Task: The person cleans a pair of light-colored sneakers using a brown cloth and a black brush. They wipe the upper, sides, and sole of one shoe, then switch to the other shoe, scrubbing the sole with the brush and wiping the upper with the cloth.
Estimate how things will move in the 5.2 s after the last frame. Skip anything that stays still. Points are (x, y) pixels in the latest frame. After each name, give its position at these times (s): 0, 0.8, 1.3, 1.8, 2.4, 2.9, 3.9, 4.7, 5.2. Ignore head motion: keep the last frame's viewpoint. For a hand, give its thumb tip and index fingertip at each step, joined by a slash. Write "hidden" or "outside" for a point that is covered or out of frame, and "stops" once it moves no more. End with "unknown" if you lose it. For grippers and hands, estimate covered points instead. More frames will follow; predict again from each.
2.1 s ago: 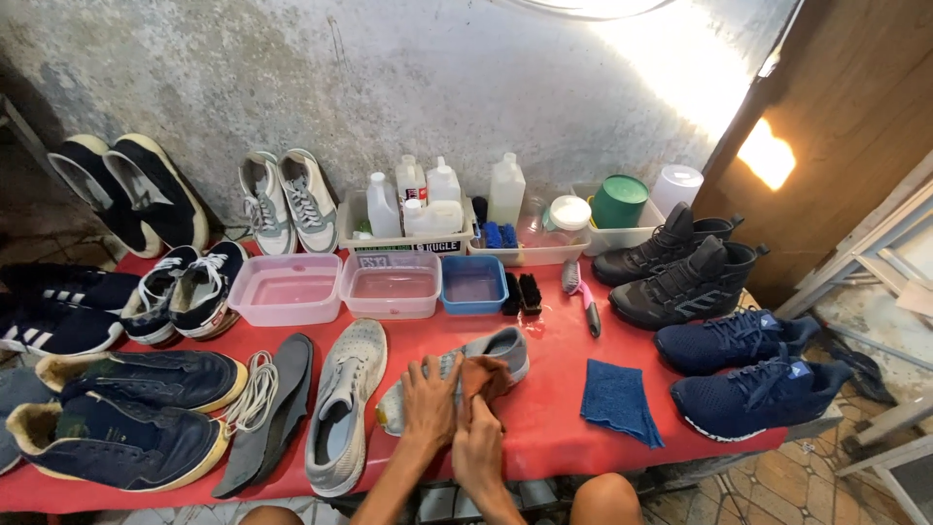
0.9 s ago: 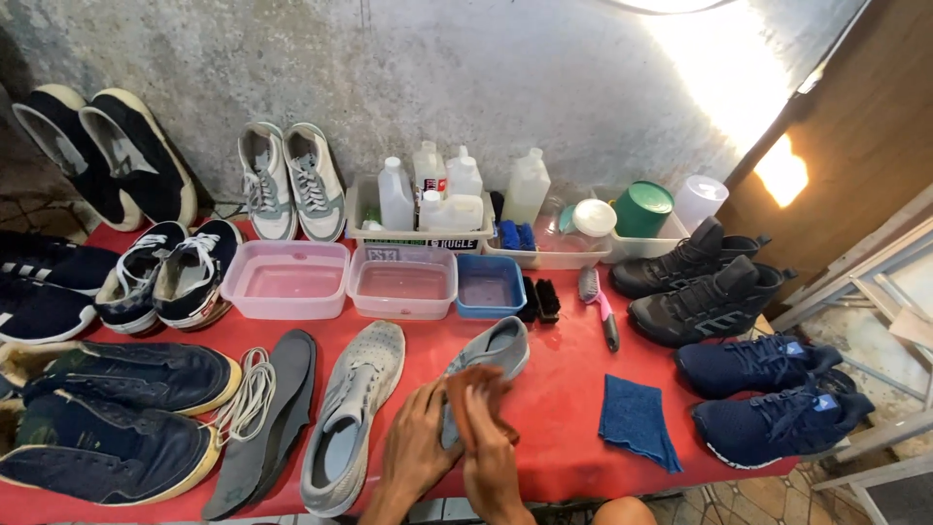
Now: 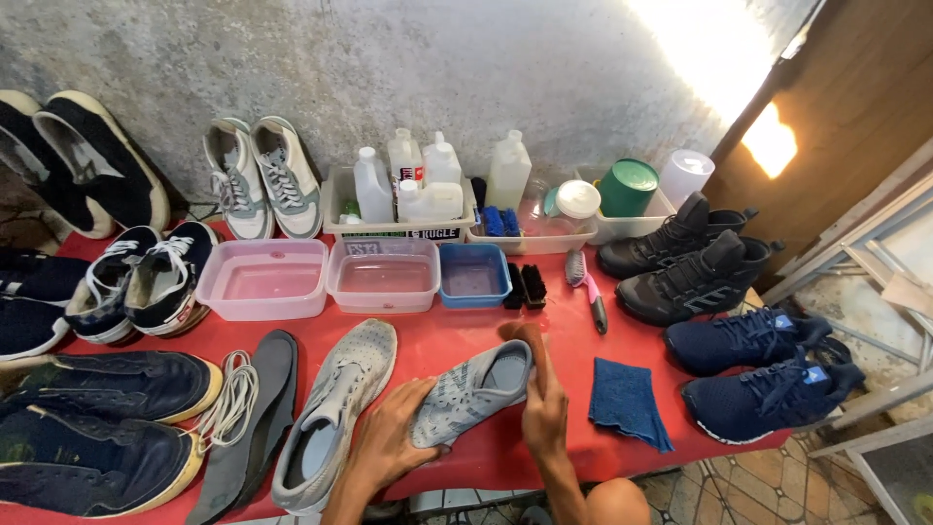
light grey knit sneaker with yellowish sole: (469, 394) (463, 379) (468, 386) (471, 366) (461, 384) (461, 389) (469, 384) (441, 405) (467, 384)
brown cloth: (528, 350) (484, 417) (533, 360) (461, 406) (560, 371) (503, 333) (420, 428) (516, 363) (424, 417)
left hand: (440, 454)/(434, 376) (448, 445)/(422, 376) (442, 448)/(427, 375) (442, 430)/(425, 375) (451, 459)/(416, 378) (433, 461)/(419, 383) (438, 454)/(401, 370) (438, 447)/(391, 362) (416, 426)/(381, 362)
right hand: (532, 369)/(536, 332) (506, 400)/(487, 388) (534, 379)/(535, 345) (446, 452)/(433, 419) (583, 374)/(578, 359) (513, 331)/(495, 318) (421, 430)/(421, 441) (480, 377)/(467, 368) (399, 449)/(409, 459)

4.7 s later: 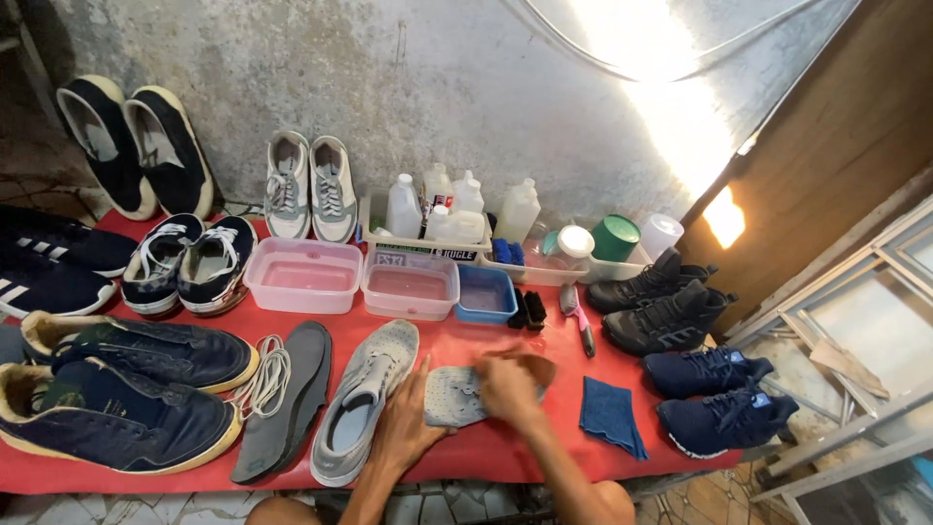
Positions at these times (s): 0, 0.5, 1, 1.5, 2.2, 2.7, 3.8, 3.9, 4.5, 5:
light grey knit sneaker with yellowish sole: (466, 395) (490, 379) (462, 395) (486, 383) (491, 393) (499, 394) (487, 375) (489, 375) (505, 361) (418, 325)
brown cloth: (528, 367) (456, 401) (505, 391) (460, 402) (593, 414) (620, 416) (502, 429) (544, 402) (588, 319) (442, 359)
left hand: (459, 433)/(427, 352) (443, 413)/(417, 354) (443, 439)/(427, 383) (438, 418)/(429, 398) (448, 425)/(443, 373) (440, 422)/(445, 373) (459, 427)/(438, 396) (485, 423)/(451, 388) (510, 350)/(494, 341) (420, 328)/(436, 340)
right hand: (496, 377)/(483, 370) (434, 425)/(441, 436) (523, 374)/(516, 383) (442, 431)/(425, 397) (625, 413)/(617, 415) (651, 416)/(640, 412) (540, 408)/(532, 417) (584, 401)/(573, 396) (596, 334)/(582, 320) (451, 402)/(441, 376)

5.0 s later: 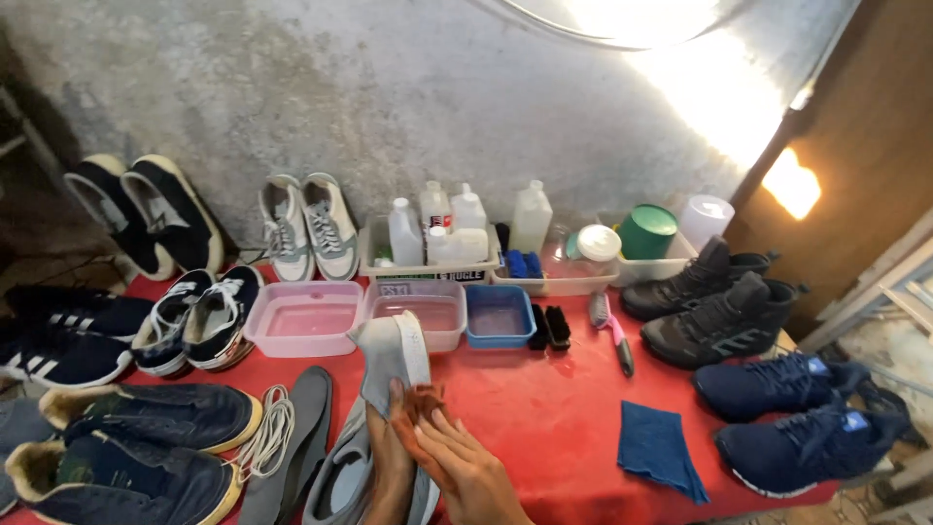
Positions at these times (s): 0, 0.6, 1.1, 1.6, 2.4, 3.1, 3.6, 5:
light grey knit sneaker with yellowish sole: (397, 372) (444, 412) (414, 420) (393, 414) (418, 406) (440, 407) (444, 407) (307, 407)
brown cloth: (418, 413) (581, 379) (463, 414) (470, 447) (510, 436) (510, 444) (518, 439) (422, 489)
left hand: (396, 376)/(420, 386) (430, 391)/(417, 361) (390, 391)/(365, 372) (362, 385)/(337, 366) (388, 384)/(378, 366) (419, 403)/(403, 385) (420, 399)/(405, 382) (258, 403)/(246, 406)
right hand: (430, 463)/(418, 432) (611, 385)/(604, 361) (476, 428)/(475, 457) (487, 426)/(491, 455) (495, 415)/(496, 404) (471, 431)/(479, 424) (485, 418)/(488, 424) (481, 493)/(451, 467)

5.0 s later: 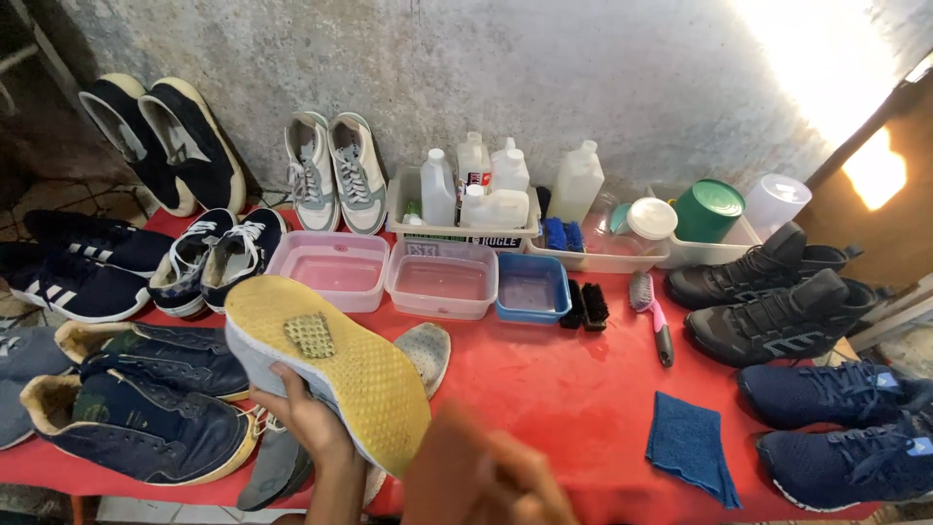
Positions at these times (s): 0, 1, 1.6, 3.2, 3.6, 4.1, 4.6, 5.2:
light grey knit sneaker with yellowish sole: (328, 372) (318, 370) (468, 396) (363, 357) (509, 435) (485, 415) (493, 419) (490, 424)
brown cloth: (445, 470) (477, 408) (527, 407) hidden (662, 388) (846, 389) (651, 372) (650, 372)
left hand: (277, 365)/(265, 365) (271, 368)/(248, 372) (448, 384)/(434, 361) (363, 378)/(325, 371) (543, 457)/(558, 461) (478, 470)/(490, 474) (473, 424)/(495, 425) (515, 434)/(492, 404)
right hand: (509, 484)/(475, 448) (485, 423)/(480, 393) (526, 418)/(522, 382) unknown

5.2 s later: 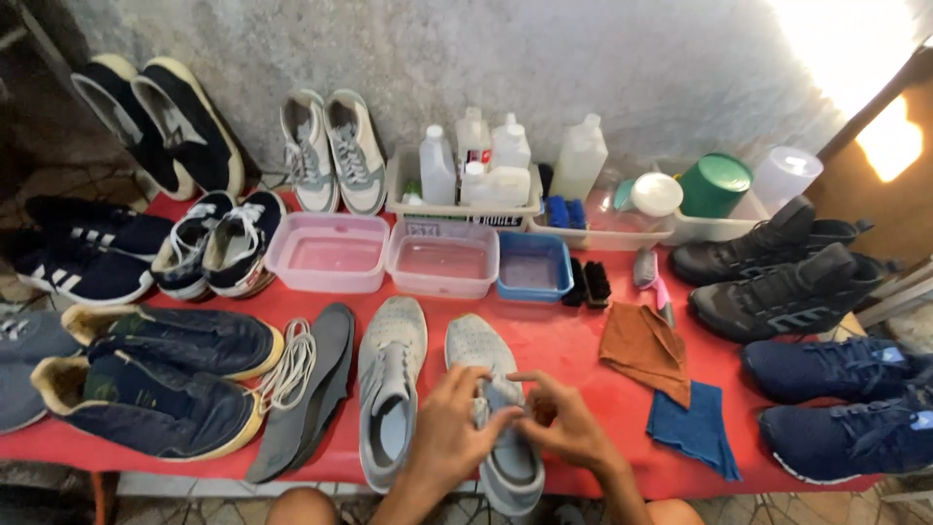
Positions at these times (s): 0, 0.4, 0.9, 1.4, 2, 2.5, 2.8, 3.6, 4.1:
light grey knit sneaker with yellowish sole: (490, 401) (504, 394) (497, 394) (502, 393) (502, 383) (497, 369) (505, 372) (510, 378) (522, 390)
black shoe brush: (574, 283) (574, 283) (574, 283) (574, 283) (574, 283) (574, 280) (578, 282) (592, 315) (610, 329)
left hand: (515, 410)/(492, 381) (479, 389)/(481, 372) (479, 376)/(466, 380) (493, 383)/(484, 387) (499, 391)/(495, 385) (533, 440)/(510, 419) (528, 464)/(517, 429) (465, 382)/(461, 374) (452, 361)/(452, 371)
right hand: (508, 422)/(508, 384) (541, 391)/(549, 399) (518, 395)/(529, 405) (529, 375)/(531, 387) (564, 302)/(581, 306) (551, 299)/(582, 303) (571, 299)/(587, 301) (615, 286)/(591, 295) (636, 294)/(595, 308)

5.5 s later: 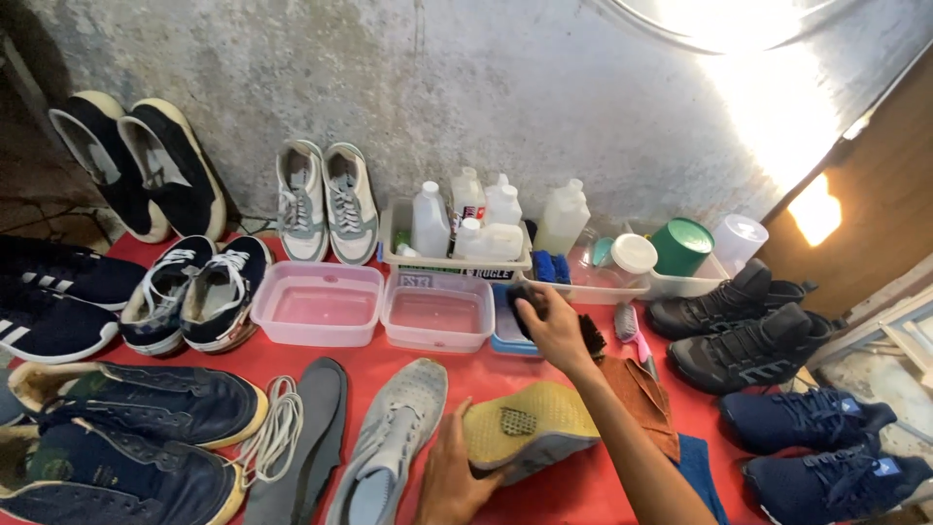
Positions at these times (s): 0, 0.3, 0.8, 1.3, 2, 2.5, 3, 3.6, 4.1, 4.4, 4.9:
light grey knit sneaker with yellowish sole: (532, 432) (518, 431) (499, 437) (511, 431) (515, 442) (521, 442) (519, 442) (532, 446) (535, 445) (524, 445) (533, 449)
black shoe brush: (523, 308) (463, 299) (445, 311) (446, 294) (492, 291) (500, 307) (533, 312) (643, 386) (648, 377) (580, 399) (561, 432)
left hand: (512, 468)/(470, 400) (512, 471)/(469, 397) (517, 471)/(470, 392) (514, 465)/(471, 393) (513, 474)/(472, 397) (511, 474)/(471, 397) (506, 485)/(475, 413) (484, 489)/(481, 415) (516, 491)/(483, 421) (507, 490)/(484, 423) (517, 489)/(496, 422)
right hand: (519, 303)/(525, 288) (462, 308)/(459, 286) (451, 321)/(447, 297) (447, 295)/(461, 280) (485, 301)/(506, 286) (493, 320)/(513, 305) (527, 325)/(550, 311) (631, 397)/(658, 387) (640, 386)/(666, 371) (582, 408)/(581, 378) (529, 444)/(543, 418)

